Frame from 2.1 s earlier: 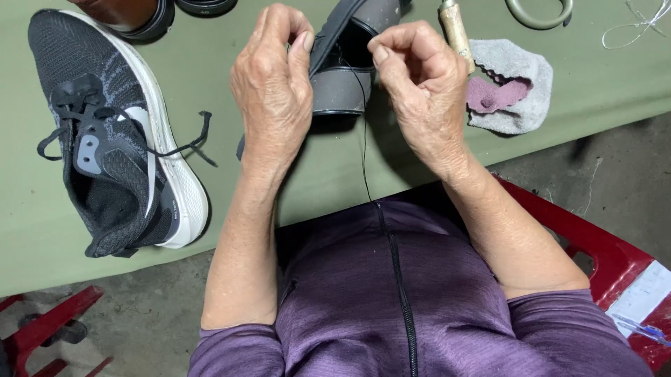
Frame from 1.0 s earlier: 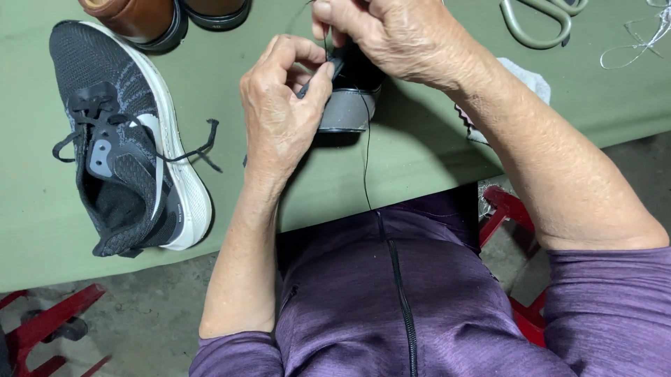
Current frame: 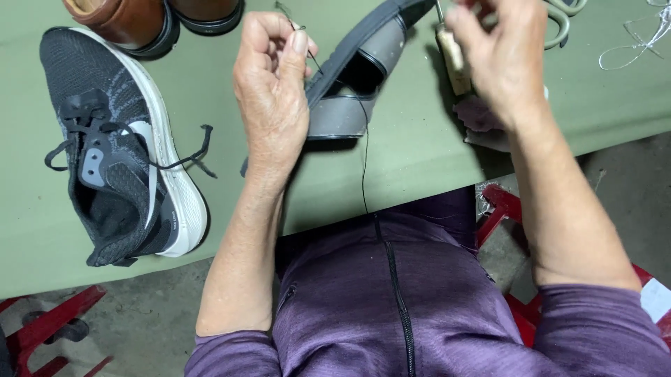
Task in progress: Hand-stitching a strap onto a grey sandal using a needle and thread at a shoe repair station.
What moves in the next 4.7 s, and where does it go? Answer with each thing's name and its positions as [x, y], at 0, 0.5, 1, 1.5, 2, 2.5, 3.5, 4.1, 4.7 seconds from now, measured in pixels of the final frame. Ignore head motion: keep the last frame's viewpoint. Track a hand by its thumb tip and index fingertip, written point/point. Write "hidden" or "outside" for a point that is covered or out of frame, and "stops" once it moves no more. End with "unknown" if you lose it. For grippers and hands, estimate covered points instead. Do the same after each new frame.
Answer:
grey two-strap sandal: [342, 82] [344, 66] [330, 67] [324, 59] [316, 59] [319, 60] [317, 51] stops
wooden-handled stitching awl: [465, 37] [478, 31] [381, 86] [371, 66] [359, 60] [362, 64] [359, 64] [351, 56] [343, 47]
black thread: [365, 111] [361, 114] [357, 114] [346, 105] [346, 105] [351, 106] [346, 95] stops
left hand: [298, 30]/[297, 41] [290, 70]/[301, 59] [326, 76]/[294, 88] [287, 55]/[268, 70] [291, 58]/[270, 70] [292, 71]/[275, 53] [290, 64]/[285, 70] [286, 60]/[280, 66] [286, 58]/[280, 63]

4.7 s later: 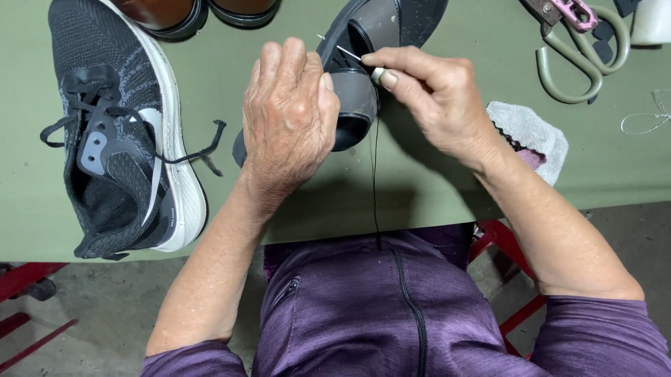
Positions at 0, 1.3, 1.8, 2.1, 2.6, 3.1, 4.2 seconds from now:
grey two-strap sandal: [350, 71] [360, 101] [361, 100] [359, 101] [362, 101] [363, 100] [380, 98]
wooden-handled stitching awl: [383, 78] [398, 111] [406, 117] [404, 117] [404, 118] [406, 117] [400, 125]
black thread: [376, 128] [389, 155] [384, 148] [384, 150] [388, 157] [387, 153] [389, 166]
left hand: [323, 79]/[315, 81] [321, 61]/[317, 73] [350, 47]/[336, 51] [346, 55]/[343, 60] [330, 74]/[326, 86] [320, 44]/[331, 50] [337, 91]/[337, 110]
right hand: [383, 75]/[368, 60] [399, 110]/[384, 94] [393, 118]/[386, 96] [387, 121]/[387, 97] [387, 122]/[388, 97] [389, 123]/[391, 98] [386, 127]/[391, 104]

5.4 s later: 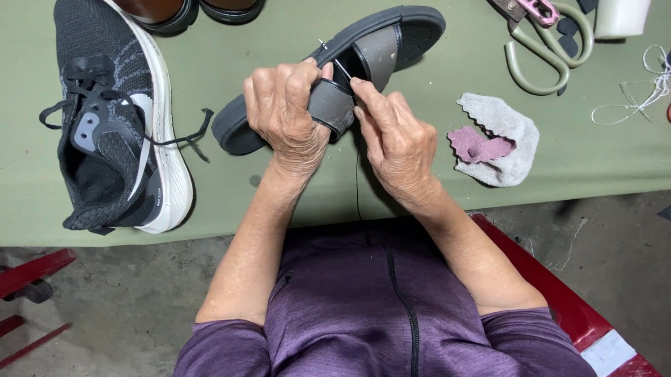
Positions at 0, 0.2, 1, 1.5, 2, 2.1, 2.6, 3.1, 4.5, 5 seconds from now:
wooden-handled stitching awl: [359, 92] [359, 90] [362, 98] [361, 93] [362, 98] [361, 99] [363, 94] [363, 95] [373, 113] [381, 114]
left hand: [323, 65]/[314, 69] [319, 63]/[313, 68] [323, 66]/[308, 55] [327, 65]/[315, 75] stops
right hand: [362, 104]/[358, 81] [364, 102]/[358, 82] [364, 104]/[362, 80] [365, 105]/[359, 83] [365, 113]/[360, 89] [367, 113]/[361, 91] [365, 104]/[360, 79] [370, 101]/[354, 69] [374, 119]/[365, 83] [378, 112]/[363, 83]

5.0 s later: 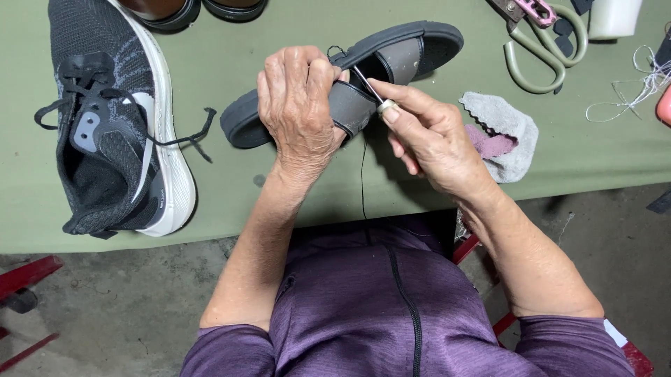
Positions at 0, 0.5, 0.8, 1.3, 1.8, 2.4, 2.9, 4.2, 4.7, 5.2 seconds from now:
wooden-handled stitching awl: [390, 113] [387, 115] [389, 114] [391, 117] [384, 116] [400, 128] [388, 122] [400, 127] [389, 124] [390, 122]
left hand: [333, 68]/[326, 78] [333, 70]/[327, 74] [331, 71]/[326, 56] [336, 73]/[327, 53] [341, 70]/[329, 56] [337, 68]/[326, 37] [341, 70]/[327, 34] [324, 74]/[329, 33] [332, 72]/[329, 38] [327, 85]/[326, 47]
right hand: [387, 111]/[371, 83] [385, 119]/[374, 85] [387, 117]/[372, 87] [389, 118]/[373, 90] [384, 121]/[378, 89] [398, 117]/[374, 94] [378, 115]/[363, 69] [385, 114]/[366, 75] [389, 125]/[368, 76] [381, 127]/[375, 84]

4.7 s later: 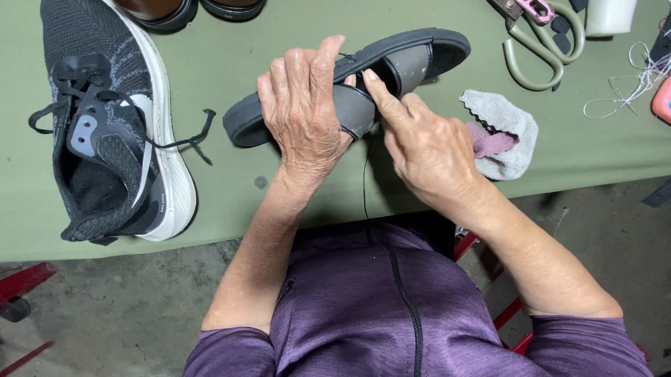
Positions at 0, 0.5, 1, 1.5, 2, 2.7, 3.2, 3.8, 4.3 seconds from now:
grey two-strap sandal: [351, 85] [353, 83] [357, 85] [358, 87] [359, 88] [362, 81] [360, 81] [361, 80] [360, 71]
wooden-handled stitching awl: [393, 123] [398, 121] [407, 129] [413, 130] [411, 129] [407, 116] [415, 124] [408, 113] [421, 92]
black thread: [368, 145] [372, 141] [377, 145] [378, 145] [376, 145] [379, 140] [378, 138] [377, 137] [382, 129]
left hand: [337, 70]/[334, 36] [332, 84]/[331, 45] [339, 59]/[350, 31] [318, 99]/[338, 52] [324, 104]/[327, 80] [335, 72]/[331, 58] [314, 97]/[329, 57] [314, 97]/[332, 54] [327, 68]/[327, 45]
right hand: [393, 123]/[372, 74] [386, 125]/[380, 82] [389, 128]/[385, 92] [391, 139]/[386, 100] [399, 130]/[382, 98] [399, 122]/[392, 86] [407, 124]/[388, 92] [404, 117]/[396, 84] [422, 97]/[392, 73]

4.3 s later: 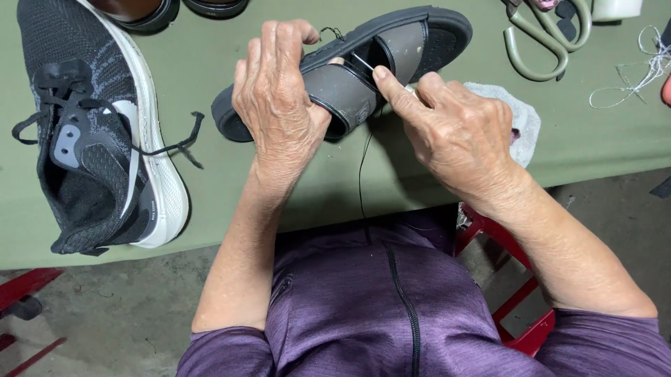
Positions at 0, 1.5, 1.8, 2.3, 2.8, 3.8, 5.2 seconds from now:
grey two-strap sandal: [346, 71] [352, 67] [354, 79] [351, 90] [345, 99] [361, 88] [351, 98]
wooden-handled stitching awl: [407, 96] [462, 99] [516, 54] [445, 124] [445, 124] hidden hidden
black thread: [370, 132] [382, 124] [382, 124] [382, 124] [375, 142] [386, 135] [375, 153]
left hand: [312, 68]/[309, 45] [302, 88]/[311, 57] [317, 76]/[316, 71] [324, 83]/[321, 82] [313, 87]/[323, 88] [363, 52]/[358, 55] [330, 50]/[353, 28]
right hand: [414, 95]/[381, 71] [455, 105]/[454, 61] [505, 53]/[511, 21] [441, 20]/[437, 17] [358, 51]/[364, 54] [391, 62]/[387, 48] [374, 81]/[385, 92]

